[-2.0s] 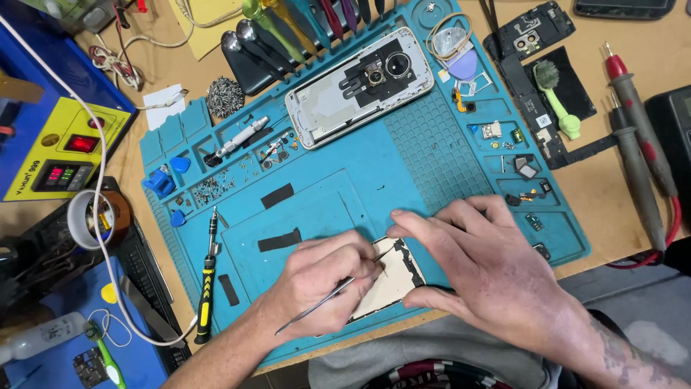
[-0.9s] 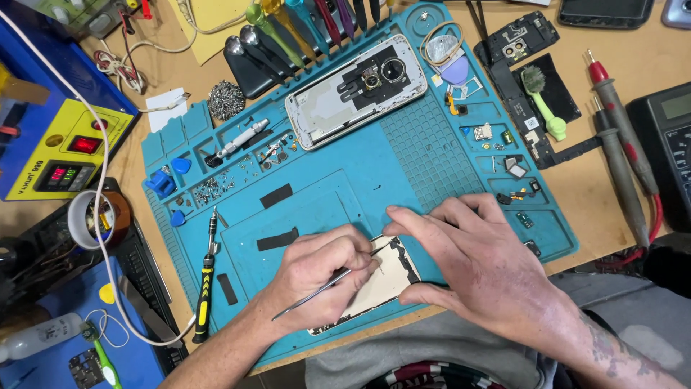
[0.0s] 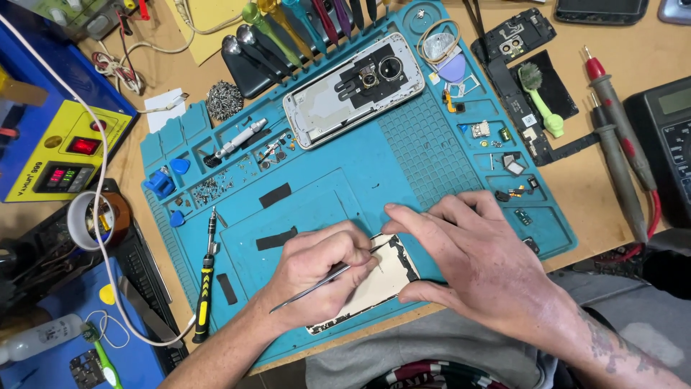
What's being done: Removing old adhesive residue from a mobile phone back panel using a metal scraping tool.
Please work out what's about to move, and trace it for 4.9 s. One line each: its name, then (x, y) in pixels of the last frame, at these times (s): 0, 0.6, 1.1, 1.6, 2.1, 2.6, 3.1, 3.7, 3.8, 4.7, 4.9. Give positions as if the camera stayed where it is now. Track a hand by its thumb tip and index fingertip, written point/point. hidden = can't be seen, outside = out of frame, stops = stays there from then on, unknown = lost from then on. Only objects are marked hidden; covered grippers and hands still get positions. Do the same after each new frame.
right hand: (398, 302)/(392, 211) (399, 302)/(392, 210) (399, 302)/(395, 199) (395, 301)/(399, 193) stops

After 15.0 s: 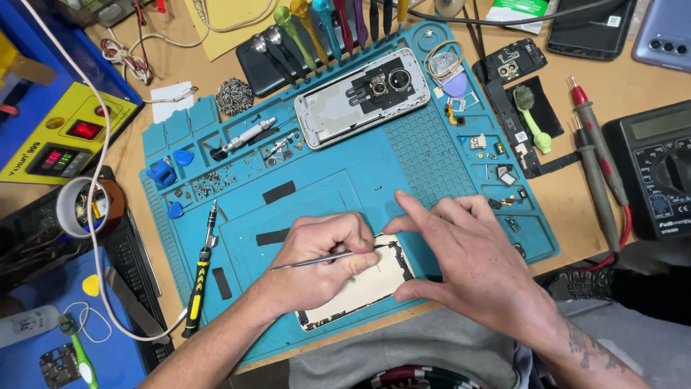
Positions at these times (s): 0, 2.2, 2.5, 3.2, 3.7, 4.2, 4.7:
metal scraping tool: (330, 257) (254, 182) (351, 246) (360, 306) (365, 299) (367, 294) (377, 295)
left hand: (379, 257)/(356, 261) (275, 217)/(285, 234) (342, 257)/(343, 252) (349, 282)/(362, 250) (346, 285)/(366, 242) (343, 281)/(354, 259) (354, 280)/(371, 245)

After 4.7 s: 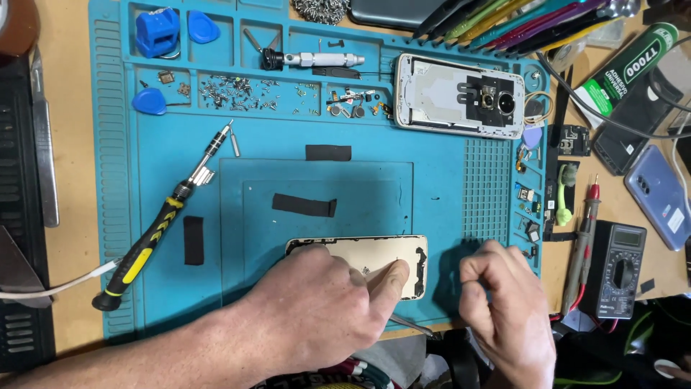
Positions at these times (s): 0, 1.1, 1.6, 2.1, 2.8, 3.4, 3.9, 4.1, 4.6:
metal scraping tool: (393, 318) (402, 368) (382, 312) (391, 314) (404, 292) (392, 291) stops
left hand: (366, 293)/(395, 261) (419, 346)/(397, 317) (414, 321)/(392, 319) (439, 306)/(445, 299) (430, 269)/(412, 277) (420, 268)/(404, 276) stops
right hand: (471, 275)/(469, 289) (441, 283)/(452, 255) (412, 312)/(428, 261) (415, 310)/(441, 241) (411, 303)/(442, 241) (412, 298)/(447, 237) (414, 297)/(455, 236) (408, 297)/(451, 236) (407, 296)/(451, 236)

